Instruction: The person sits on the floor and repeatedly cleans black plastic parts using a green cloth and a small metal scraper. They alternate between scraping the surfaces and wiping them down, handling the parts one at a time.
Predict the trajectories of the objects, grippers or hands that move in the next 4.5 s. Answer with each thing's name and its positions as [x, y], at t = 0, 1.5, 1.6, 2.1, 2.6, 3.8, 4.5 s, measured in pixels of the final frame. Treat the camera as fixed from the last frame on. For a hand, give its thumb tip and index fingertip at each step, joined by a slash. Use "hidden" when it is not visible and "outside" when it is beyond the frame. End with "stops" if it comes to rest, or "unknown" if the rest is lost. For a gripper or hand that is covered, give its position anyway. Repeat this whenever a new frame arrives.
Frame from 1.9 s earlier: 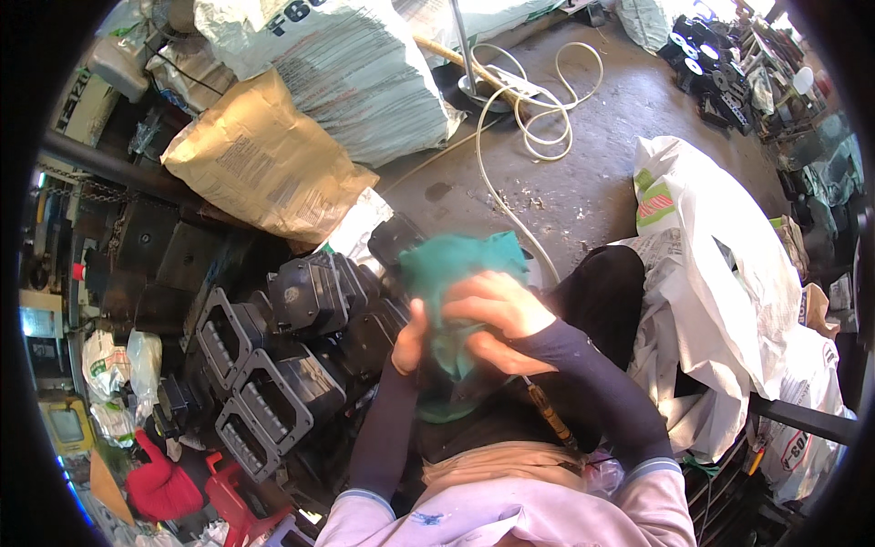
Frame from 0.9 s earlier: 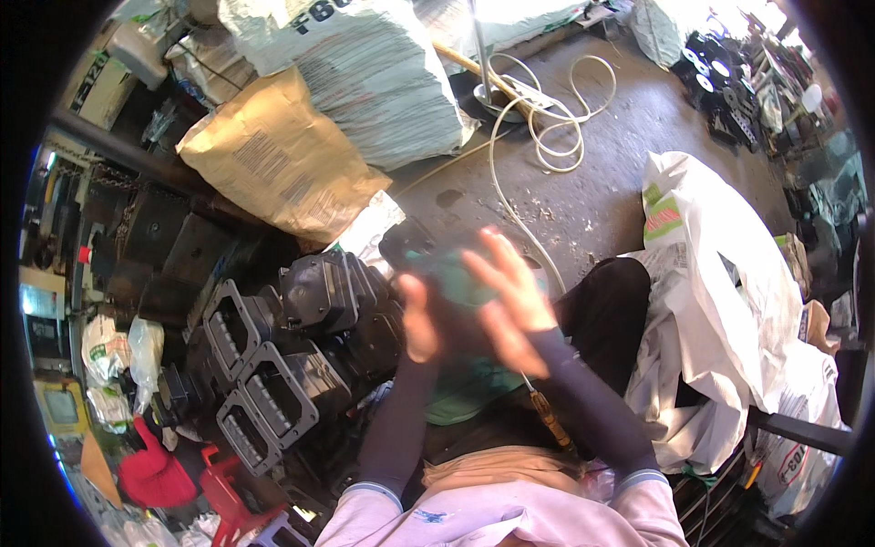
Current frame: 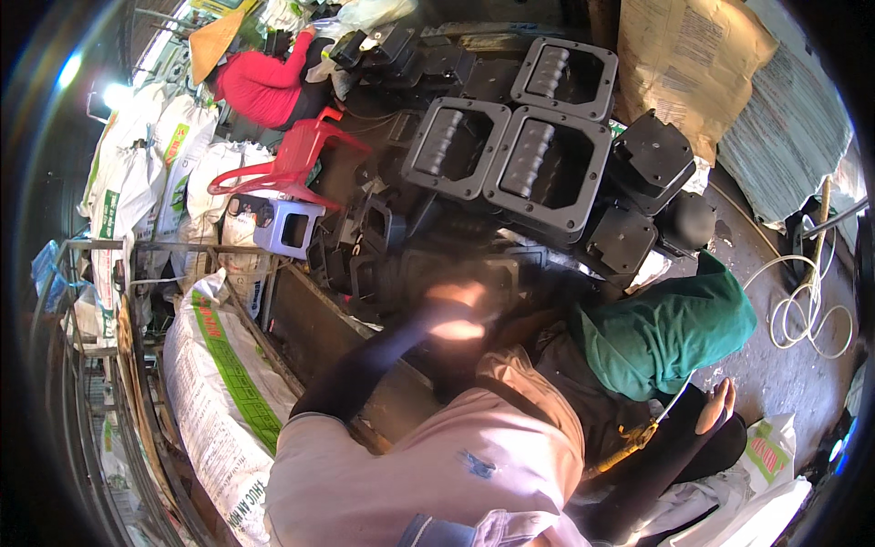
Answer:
black plastic housing: [688, 222] [688, 222] [688, 222] [685, 223] [802, 266] [799, 309] [804, 315]
yellow-handled tool with metal tip: [636, 438] [636, 438] [636, 438] [639, 433] [766, 375] [796, 368] [799, 355]
left hand: [480, 337]/[481, 295] [597, 242]/[597, 201] [707, 267]/[717, 223] [668, 232]/[699, 194] [782, 284]/[806, 218] [779, 327]/[809, 272] [783, 327]/[811, 312]
right hand: [727, 382]/[729, 379] [657, 414]/[678, 400] [617, 431]/[661, 408] [610, 439]/[634, 425] [739, 379]/[756, 380] [783, 364]/[788, 378] [783, 357]/[786, 369]

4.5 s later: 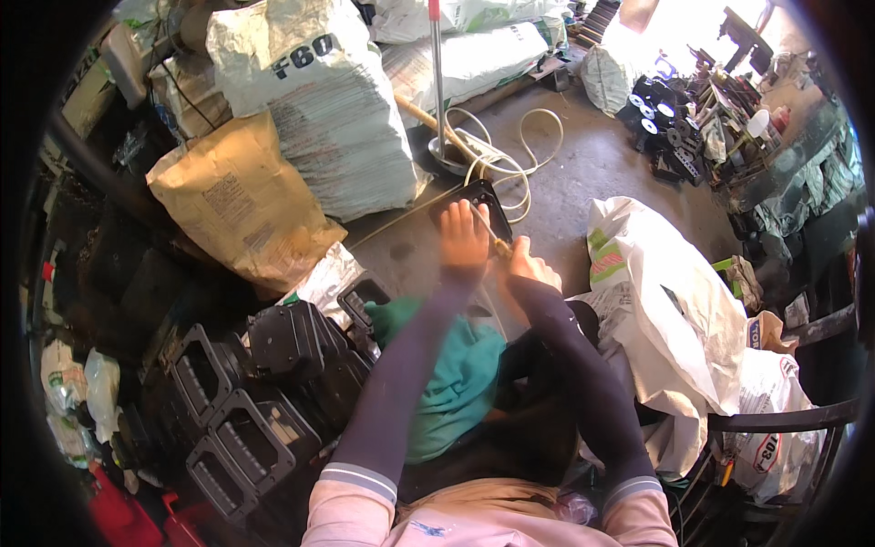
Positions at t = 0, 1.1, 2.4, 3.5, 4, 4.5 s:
black plastic housing: [479, 213] [430, 224] [428, 209] [450, 240] [464, 298] [422, 208]
yellow-handled tool with metal tip: [500, 246] [494, 286] [491, 266] [521, 245] [518, 246] [501, 284]
left hand: [484, 238]/[479, 203] [413, 208]/[413, 228] [395, 204]/[421, 191] [430, 266]/[437, 243] [434, 275]/[448, 270] [415, 216]/[427, 213]
right hand: [500, 261]/[517, 253] [488, 296]/[505, 289] [486, 283]/[503, 269] [510, 247]/[503, 259] [506, 253]/[500, 256] [493, 300]/[508, 283]

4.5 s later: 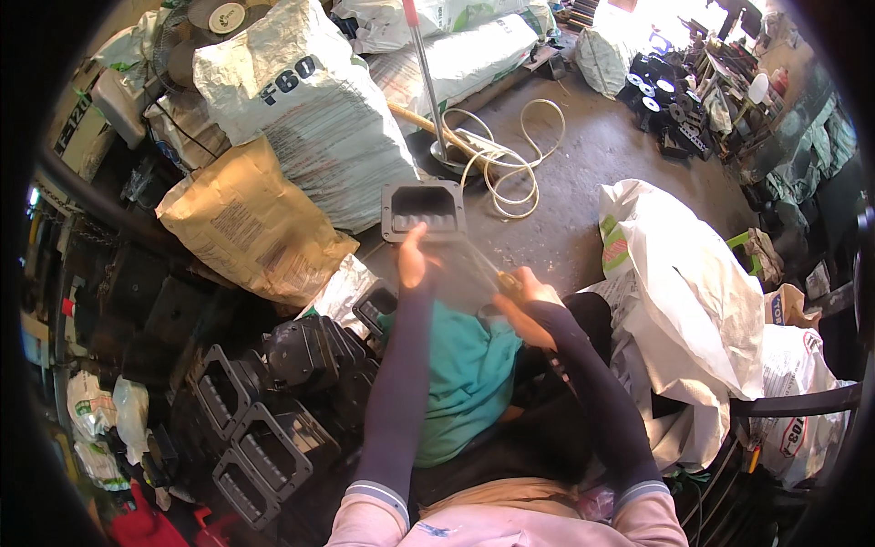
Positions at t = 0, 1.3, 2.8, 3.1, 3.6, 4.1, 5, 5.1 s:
yellow-handled tool with metal tip: [505, 282] [448, 258] [501, 259] [469, 266] [474, 241] [507, 268] [472, 235] [481, 234]
right hand: [498, 299]/[513, 280] [445, 261]/[468, 253] [489, 278]/[502, 265] [462, 286]/[475, 267] [470, 251]/[490, 242] [498, 289]/[509, 269] [463, 250]/[473, 239] [471, 250]/[483, 241]

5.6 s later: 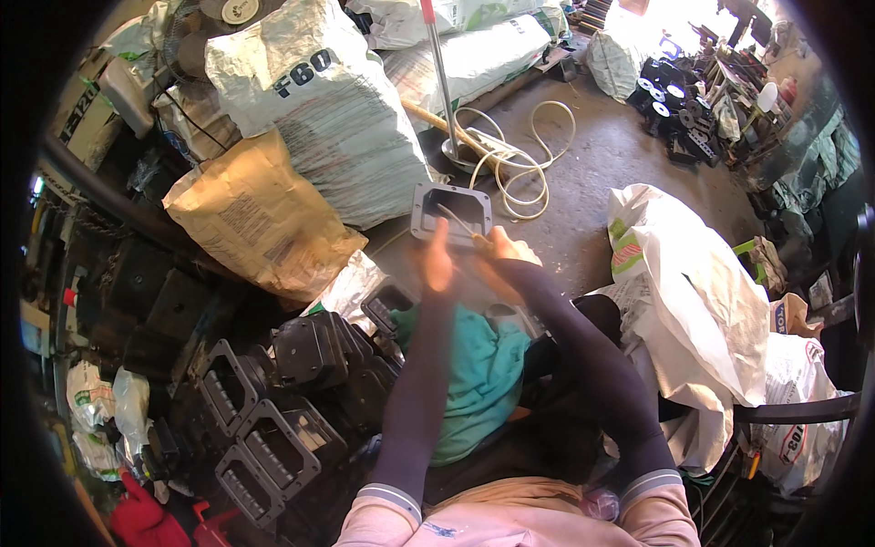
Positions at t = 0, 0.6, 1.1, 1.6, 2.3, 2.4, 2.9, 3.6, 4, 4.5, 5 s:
black plastic housing: [451, 216] [452, 210] [447, 210] [468, 207] [451, 206] [450, 206] [455, 207] [451, 212] [458, 218] [460, 216] [452, 210]
yellow-handled tool with metal tip: [480, 242] [495, 255] [520, 269] [489, 239] [517, 273] [526, 271] [496, 256] [512, 245] [482, 248] [497, 249] [522, 274]
right hand: [476, 246]/[495, 243] [484, 273]/[499, 259] [516, 280]/[529, 266] [480, 257]/[498, 242] [508, 291]/[520, 272] [518, 289]/[528, 272] [486, 276]/[492, 262] [503, 255]/[519, 244] [480, 261]/[499, 251] [494, 248]/[514, 249] [513, 291]/[526, 277]

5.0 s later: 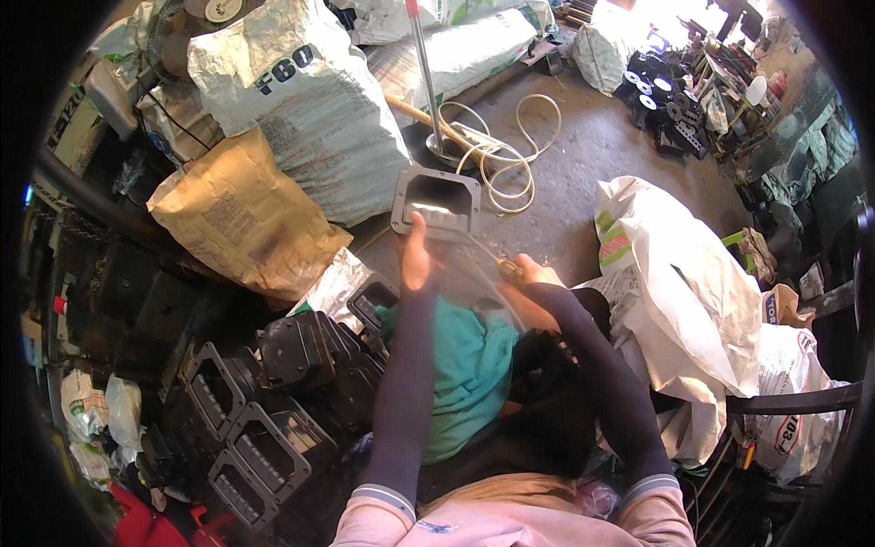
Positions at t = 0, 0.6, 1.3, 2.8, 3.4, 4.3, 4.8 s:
yellow-handled tool with metal tip: [509, 268] [481, 229] [491, 243] [514, 258] [480, 232] [479, 233] [510, 242]
left hand: [412, 213]/[433, 209] [417, 216]/[442, 212] [415, 214]/[433, 213] [408, 216]/[425, 215] [424, 215]/[433, 214] [423, 216]/[439, 214] [423, 216]/[413, 212]
right hand: [499, 286]/[512, 271] [471, 248]/[473, 237] [482, 261]/[498, 248] [504, 270]/[517, 263] [466, 253]/[482, 239] [469, 254]/[479, 239] [498, 253]/[518, 243]

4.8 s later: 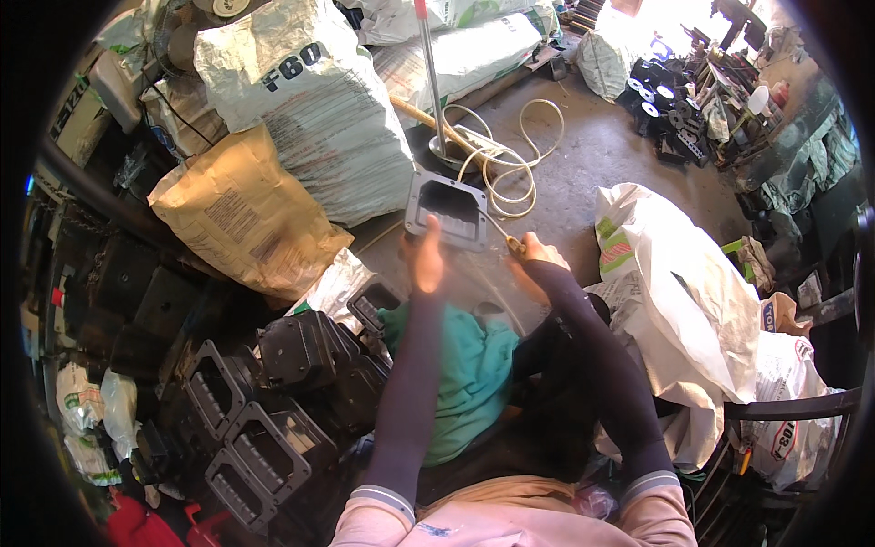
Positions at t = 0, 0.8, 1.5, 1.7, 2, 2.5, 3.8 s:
black plastic housing: [446, 212] [450, 213] [446, 217] [468, 220] [466, 221] [516, 271] [441, 227]
yellow-handled tool with metal tip: [514, 246] [491, 265] [532, 289] [539, 291] [548, 296] [586, 251] [533, 267]
left hand: [427, 218]/[417, 214] [427, 224]/[431, 219] [456, 240]/[429, 206] [466, 243]/[457, 207] [467, 245]/[451, 209] [496, 287]/[505, 267] [447, 234]/[414, 225]
right hand: [502, 257]/[522, 248] [485, 288]/[493, 273] [526, 303]/[538, 285] [534, 309]/[547, 290] [539, 317]/[551, 300] [571, 262]/[561, 251] [505, 286]/[518, 272]

